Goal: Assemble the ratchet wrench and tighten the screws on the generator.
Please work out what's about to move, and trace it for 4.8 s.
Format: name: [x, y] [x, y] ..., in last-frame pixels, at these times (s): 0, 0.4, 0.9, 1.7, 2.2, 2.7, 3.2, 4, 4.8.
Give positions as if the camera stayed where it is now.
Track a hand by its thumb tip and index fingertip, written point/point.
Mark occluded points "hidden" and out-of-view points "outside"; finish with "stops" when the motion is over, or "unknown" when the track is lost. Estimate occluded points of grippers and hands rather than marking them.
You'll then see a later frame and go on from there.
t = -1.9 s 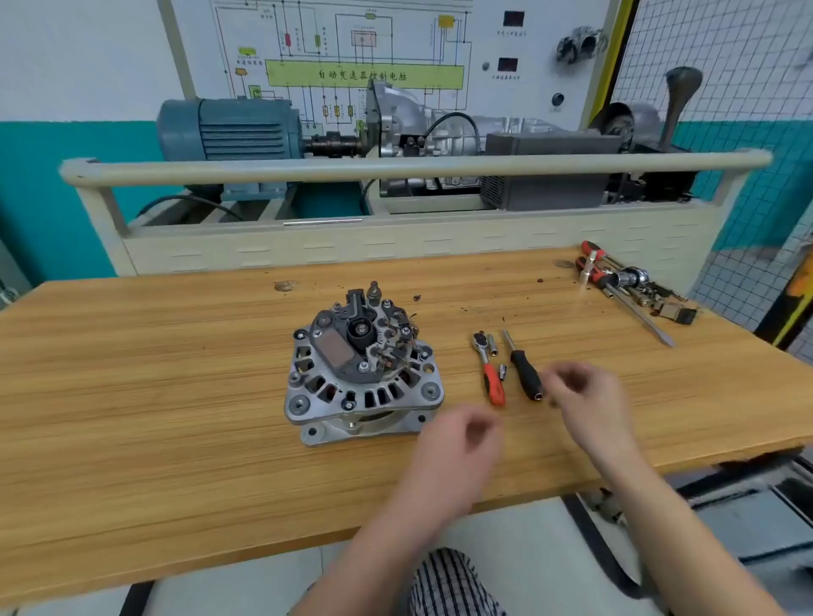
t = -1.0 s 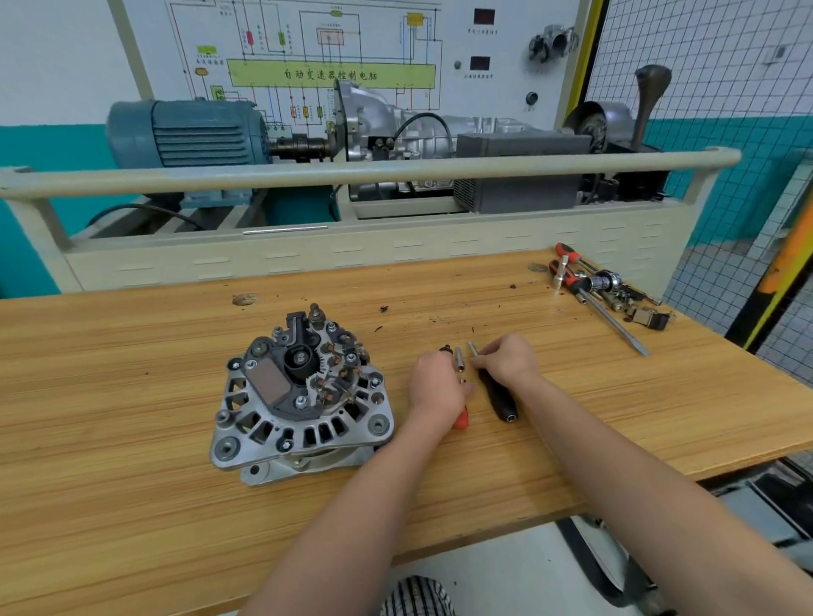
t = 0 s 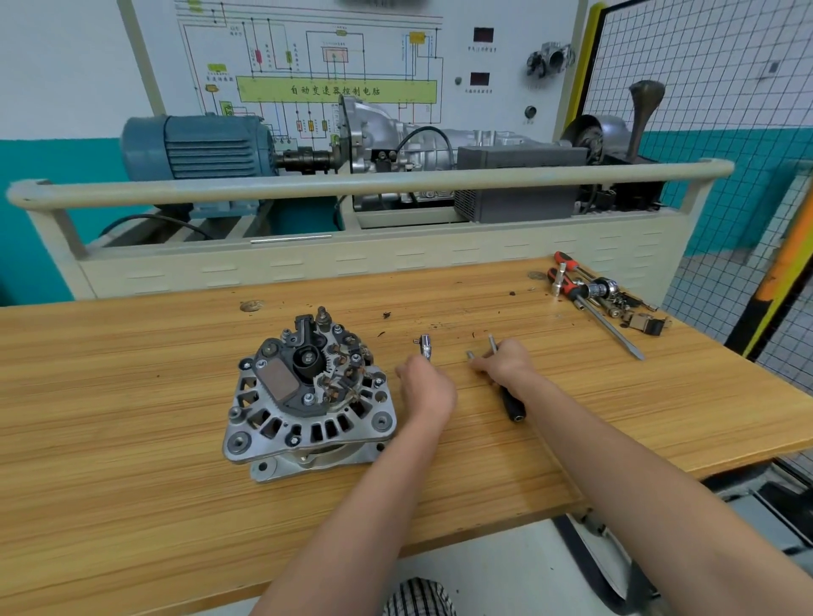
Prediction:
red-handled ratchet wrench: [426, 351] [446, 331] [349, 280] [256, 306] [255, 307] [255, 305] [294, 256] [315, 314] [220, 295]
black-handled extension driver: [507, 391] [502, 390] [478, 394] [330, 280] [352, 246] [342, 251] [349, 247] [412, 249] [306, 212]
left hand: [426, 370]/[426, 365] [450, 339]/[457, 338] [364, 239]/[381, 251] [260, 226]/[277, 272] [265, 236]/[285, 261] [271, 246]/[288, 274] [278, 244]/[302, 295] [368, 204]/[352, 245] [239, 193]/[231, 218]
right hand: [469, 361]/[481, 368] [463, 358]/[475, 368] [429, 384]/[454, 379] [313, 191]/[308, 226] [378, 215]/[376, 220] [363, 241]/[368, 235] [368, 234]/[366, 228] [431, 382]/[453, 373] [389, 222]/[385, 218]

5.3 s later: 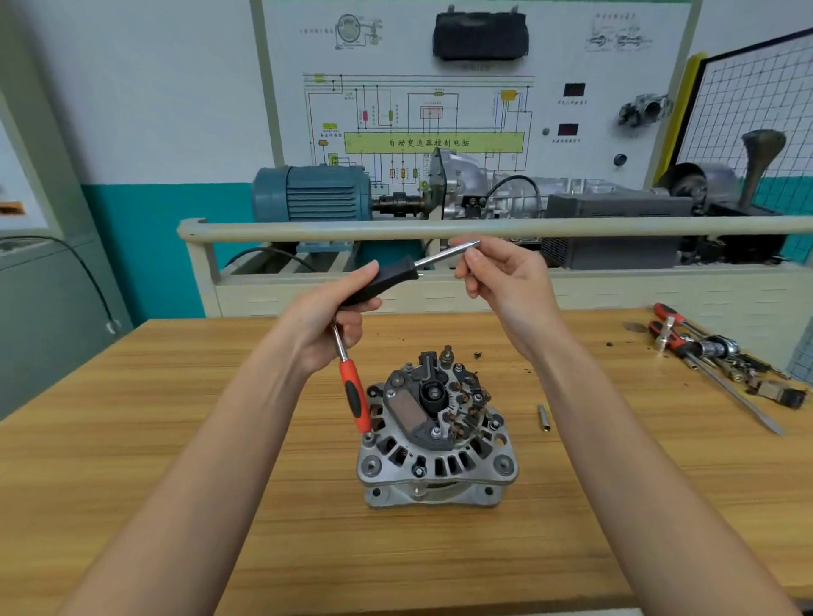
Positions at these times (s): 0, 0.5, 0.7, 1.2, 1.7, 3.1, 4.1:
red-handled ratchet wrench: [347, 365] [324, 358] [323, 357] [323, 354] [327, 364] [416, 303] [486, 231]
black-handled extension driver: [404, 269] [393, 282] [393, 282] [400, 288] [404, 296] hidden [403, 291]
short metal socket: [474, 248] [479, 271] [479, 273] [477, 287] [478, 295] hidden [403, 374]
left hand: [378, 269]/[380, 284] [367, 279]/[366, 288] [369, 277]/[367, 287] [384, 281]/[369, 286] [391, 288]/[372, 293] [394, 232]/[406, 232] [440, 274]/[421, 305]
right hand: [467, 255]/[450, 243] [474, 274]/[469, 260] [478, 274]/[467, 258] [477, 272]/[472, 296] [478, 286]/[470, 297] [352, 311]/[383, 215] [470, 199]/[439, 217]

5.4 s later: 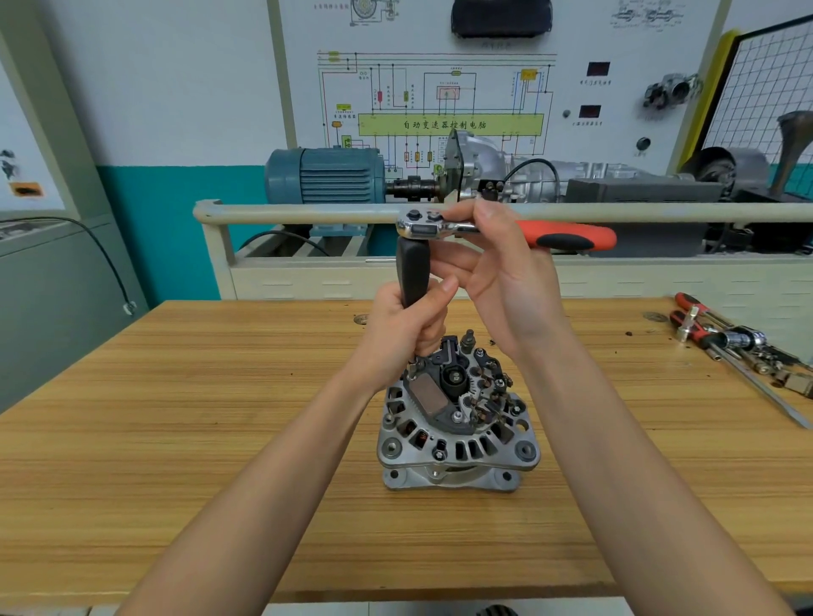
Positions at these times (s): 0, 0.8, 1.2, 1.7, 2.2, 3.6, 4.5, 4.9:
red-handled ratchet wrench: [511, 231] [515, 254] [573, 183] [576, 248] [586, 254] [594, 270] [580, 320] [559, 331]
black-handled extension driver: [414, 292] [413, 304] [437, 262] [458, 316] [469, 324] [467, 332] [467, 342] [468, 345]
short metal socket: hidden hidden [430, 352] [456, 402] [468, 415] [465, 422] stops
left hand: [455, 283]/[429, 318] [459, 303]/[424, 333] [493, 249]/[442, 291] [514, 297]/[469, 334] [520, 309]/[470, 337] [518, 320]/[477, 350] [521, 351]/[465, 355] [523, 321]/[516, 319]
right hand: [469, 212]/[442, 218] [467, 228]/[443, 231] [513, 156]/[485, 165] [526, 224]/[497, 231] [534, 229]/[509, 237] [539, 241]/[513, 250] [525, 277]/[498, 263] [519, 276]/[484, 260]

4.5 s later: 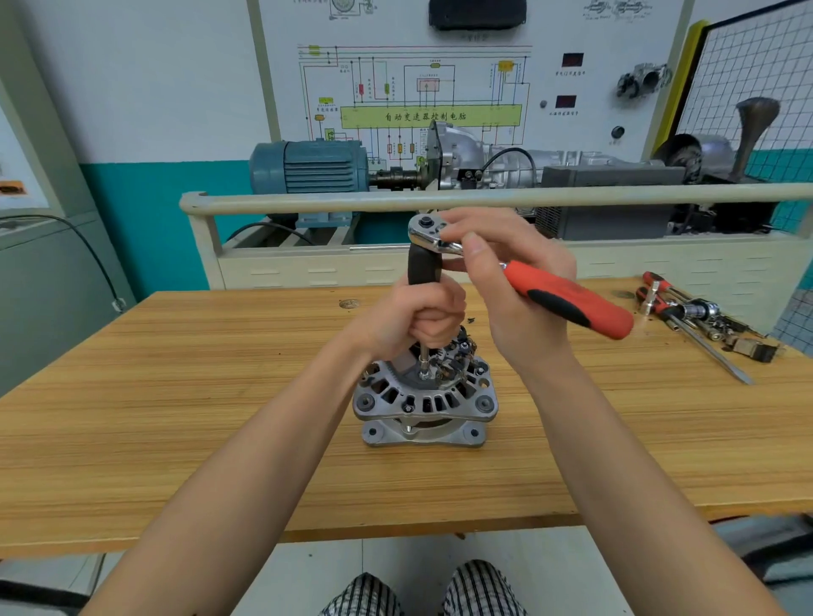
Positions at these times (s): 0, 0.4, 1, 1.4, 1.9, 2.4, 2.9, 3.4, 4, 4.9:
red-handled ratchet wrench: [513, 272] [499, 283] [486, 273] [535, 223] [560, 210] [571, 220] [572, 230] [606, 246] [567, 202] [524, 190]
black-handled extension driver: [424, 298] [427, 302] [421, 308] [445, 253] [464, 259] [477, 265] [476, 267] [482, 272] [488, 283] [485, 278]
short metal socket: [424, 371] [424, 371] [423, 367] [439, 327] [460, 331] [470, 336] [468, 336] [471, 336] stops
left hand: [471, 304]/[423, 309] [473, 280]/[466, 277] [458, 257]/[441, 267] [490, 217]/[469, 233] [491, 220]/[490, 229] [502, 228]/[497, 242] [504, 232]/[495, 245] [524, 237]/[505, 258] [547, 247]/[516, 253] [539, 248]/[505, 255]
right hand: [464, 235]/[443, 224] [459, 234]/[433, 223] [440, 231]/[417, 216] [480, 188]/[465, 161] [479, 189]/[483, 157] [494, 201]/[496, 167] [494, 207]/[496, 176] [551, 199]/[526, 178] [621, 132]/[615, 170] [553, 139]/[575, 172]

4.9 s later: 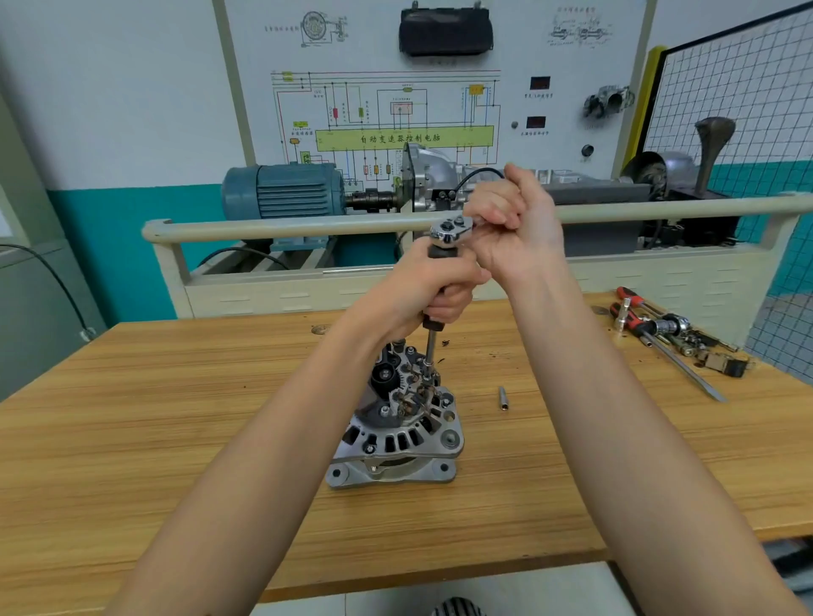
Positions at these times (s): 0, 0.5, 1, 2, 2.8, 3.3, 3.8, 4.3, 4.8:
red-handled ratchet wrench: [473, 221] [515, 256] [505, 226] [506, 255] [505, 256] [496, 222] [475, 224] [487, 269] [504, 225]
black-handled extension driver: [436, 312] [427, 314] [428, 311] [424, 315] [424, 315] [431, 312] [429, 311] [410, 260] [428, 312]
left hand: [491, 279]/[453, 289] [462, 261]/[441, 270] [470, 275]/[436, 286] [448, 254]/[437, 269] [450, 247]/[438, 262] [473, 272]/[446, 275] [480, 284]/[460, 289] [444, 248]/[433, 268] [465, 265]/[441, 268]
right hand: [503, 168]/[523, 202] [546, 199]/[533, 253] [525, 177]/[545, 216] [534, 196]/[521, 241] [528, 199]/[512, 241] [519, 175]/[538, 212] [508, 173]/[533, 209] [505, 214]/[498, 251] [526, 180]/[537, 215]

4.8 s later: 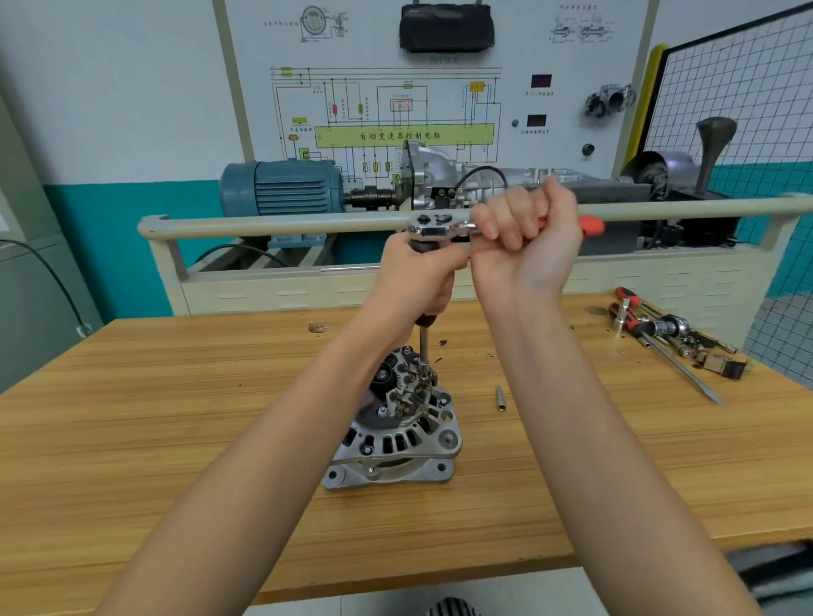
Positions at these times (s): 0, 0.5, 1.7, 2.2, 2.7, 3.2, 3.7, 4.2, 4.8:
red-handled ratchet wrench: [503, 225] [471, 224] [533, 242] [495, 224] [543, 250] [524, 234] [489, 215] [417, 206] [514, 262]
black-handled extension driver: [426, 312] [429, 312] [439, 298] [452, 315] [447, 294] [447, 304] [439, 303] [433, 300] [421, 294]
silver generator (alternator): [393, 419] [393, 419] [393, 419] [393, 419] [393, 419] [402, 417] [388, 414] [371, 407] [371, 407]
left hand: [463, 264]/[439, 268] [482, 288]/[459, 297] [470, 258]/[459, 268] [511, 290]/[478, 294] [479, 257]/[468, 264] [464, 383]/[429, 325] [445, 396]/[436, 338] [454, 312]/[458, 290] [454, 257]/[442, 273]
right hand: [525, 179]/[537, 215] [499, 169]/[528, 206] [564, 190]/[567, 232] [505, 179]/[539, 208] [578, 200]/[571, 238] [548, 180]/[555, 214] [502, 183]/[497, 191] [392, 180]/[370, 193] [518, 208]/[507, 266]

